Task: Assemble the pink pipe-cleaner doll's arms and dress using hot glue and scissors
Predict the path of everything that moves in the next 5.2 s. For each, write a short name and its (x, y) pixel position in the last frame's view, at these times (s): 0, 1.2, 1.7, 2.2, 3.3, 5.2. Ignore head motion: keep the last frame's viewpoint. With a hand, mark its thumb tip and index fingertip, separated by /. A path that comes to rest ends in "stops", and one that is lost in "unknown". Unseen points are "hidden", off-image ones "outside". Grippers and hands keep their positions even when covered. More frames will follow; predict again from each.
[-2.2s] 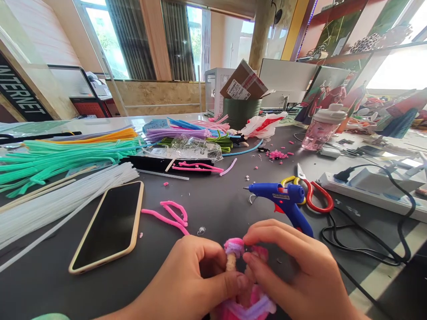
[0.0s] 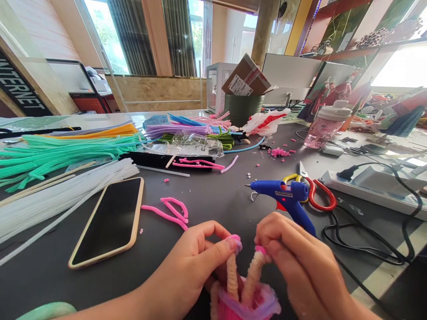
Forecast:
pipe-cleaner doll in pink dress: (243, 302) (241, 305) (242, 306) (242, 308) (243, 308) (244, 316)
left hand: (242, 236)/(235, 252) (239, 238)/(234, 255) (239, 237)/(234, 255) (238, 239)/(235, 256) (239, 235)/(238, 259) (229, 233)/(231, 264)
right hand: (271, 237)/(270, 261) (280, 242)/(275, 247) (368, 181)/(366, 187) (415, 190)/(398, 176) (257, 249)/(247, 259) unknown

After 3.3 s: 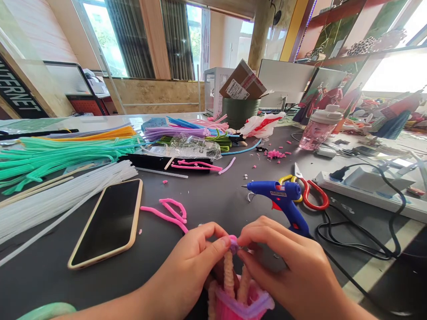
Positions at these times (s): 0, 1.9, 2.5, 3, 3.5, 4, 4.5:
pipe-cleaner doll in pink dress: (239, 300) (240, 308) (243, 307) (248, 307) (246, 303) (237, 303) (236, 305)
left hand: (235, 232)/(235, 256) (226, 230)/(228, 261) (239, 245)/(237, 265) (246, 269)/(244, 279) (244, 278)/(239, 285) (235, 261)/(247, 270) (239, 263)/(231, 275)

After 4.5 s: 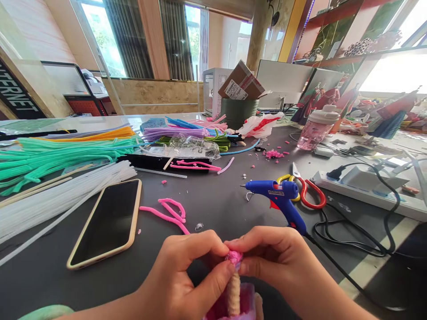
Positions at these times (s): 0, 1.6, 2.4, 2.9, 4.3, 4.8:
pipe-cleaner doll in pink dress: (234, 300) (188, 306) (212, 231) (207, 222) (211, 211) (211, 212)
left hand: (236, 260)/(229, 273) (227, 256)/(220, 241) (213, 211)/(215, 211) (221, 237)/(225, 214) (220, 220)/(234, 203) (220, 220)/(236, 205)
right hand: (228, 275)/(228, 255) (247, 273)/(228, 237) (251, 244)/(254, 228) (242, 257)/(251, 245) (230, 250)/(227, 241) (234, 252)/(229, 244)

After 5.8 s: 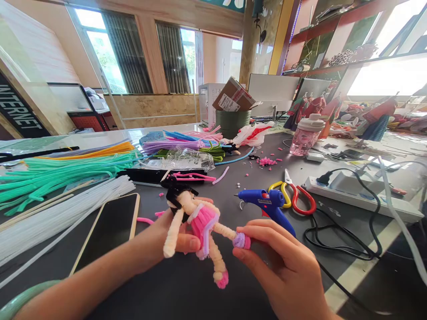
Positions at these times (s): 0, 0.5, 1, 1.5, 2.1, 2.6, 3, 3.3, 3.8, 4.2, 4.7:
pipe-cleaner doll in pink dress: (202, 220) (201, 236) (205, 292) (224, 280) (209, 288) (210, 293) (223, 283) (223, 280) (223, 278) (206, 281) (207, 284)
left hand: (202, 246)/(210, 207) (180, 193)/(191, 170) (216, 256)/(221, 278) (209, 268)/(212, 292) (204, 266)/(208, 285) (207, 266)/(209, 294) (207, 269)/(207, 290) (206, 267)/(205, 286) (209, 266)/(212, 273) (200, 258)/(205, 277) (206, 260)/(209, 283)
right hand: (236, 246)/(238, 243) (245, 251)/(237, 244) (235, 258)/(223, 259) (225, 268)/(226, 276) (225, 264)/(225, 257) (227, 266)/(223, 271) (229, 263)/(225, 273) (229, 261)/(226, 272) (236, 260)/(229, 279) (228, 264)/(221, 252) (227, 262)/(230, 269)

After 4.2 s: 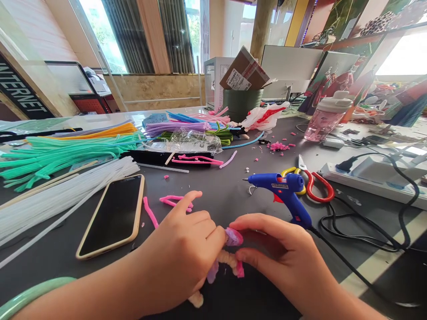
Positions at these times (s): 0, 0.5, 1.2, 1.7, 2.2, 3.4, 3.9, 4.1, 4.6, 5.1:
pipe-cleaner doll in pink dress: (215, 265) (217, 268) (233, 264) (208, 256) (208, 267) (190, 279) (183, 277) (186, 266) (193, 303) (192, 309)
scissors with red and yellow handles: (307, 179) (307, 179) (307, 179) (307, 179) (306, 179) (309, 179) (326, 163) (318, 175) (274, 241) (266, 241)
left hand: (209, 242)/(213, 260) (215, 243)/(218, 266) (235, 248)/(221, 264) (237, 231)/(230, 248) (231, 248)/(233, 238) (225, 257)/(235, 255) (220, 255)/(226, 248) (225, 242)/(217, 235) (244, 268)/(222, 251) (249, 285)/(223, 260)
right hand: (239, 249)/(232, 236) (238, 247)/(242, 255) (238, 243)/(237, 256) (319, 170)/(334, 186) (311, 178)/(315, 176) (302, 176)/(305, 170) (323, 165)/(336, 173) unknown

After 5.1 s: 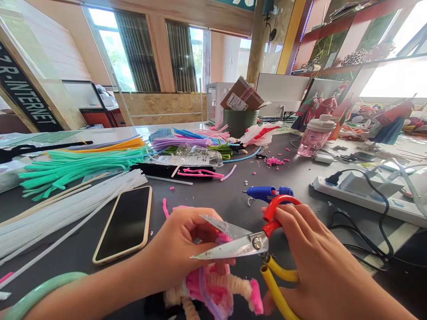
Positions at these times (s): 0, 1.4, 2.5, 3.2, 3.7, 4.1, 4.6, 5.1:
pipe-cleaner doll in pink dress: (207, 286) (203, 268) (218, 269) (217, 269) (216, 262) (217, 263) (217, 270) (216, 272)
scissors with red and yellow handles: (263, 244) (288, 225) (261, 235) (261, 240) (270, 221) (261, 229) (261, 234) (259, 236)
left hand: (248, 269)/(228, 253) (234, 243)/(224, 231) (238, 240)/(234, 233) (236, 238)/(231, 230) (230, 230)/(228, 219) (228, 226)/(229, 222) (233, 233)/(226, 227) (232, 232)/(224, 231)
right hand: (283, 267)/(268, 228) (273, 245)/(288, 229) (256, 251)/(273, 230) (270, 245)/(277, 247) (265, 242)/(275, 225) (259, 252)/(270, 231) (262, 250)/(274, 230) (266, 241)/(272, 233)

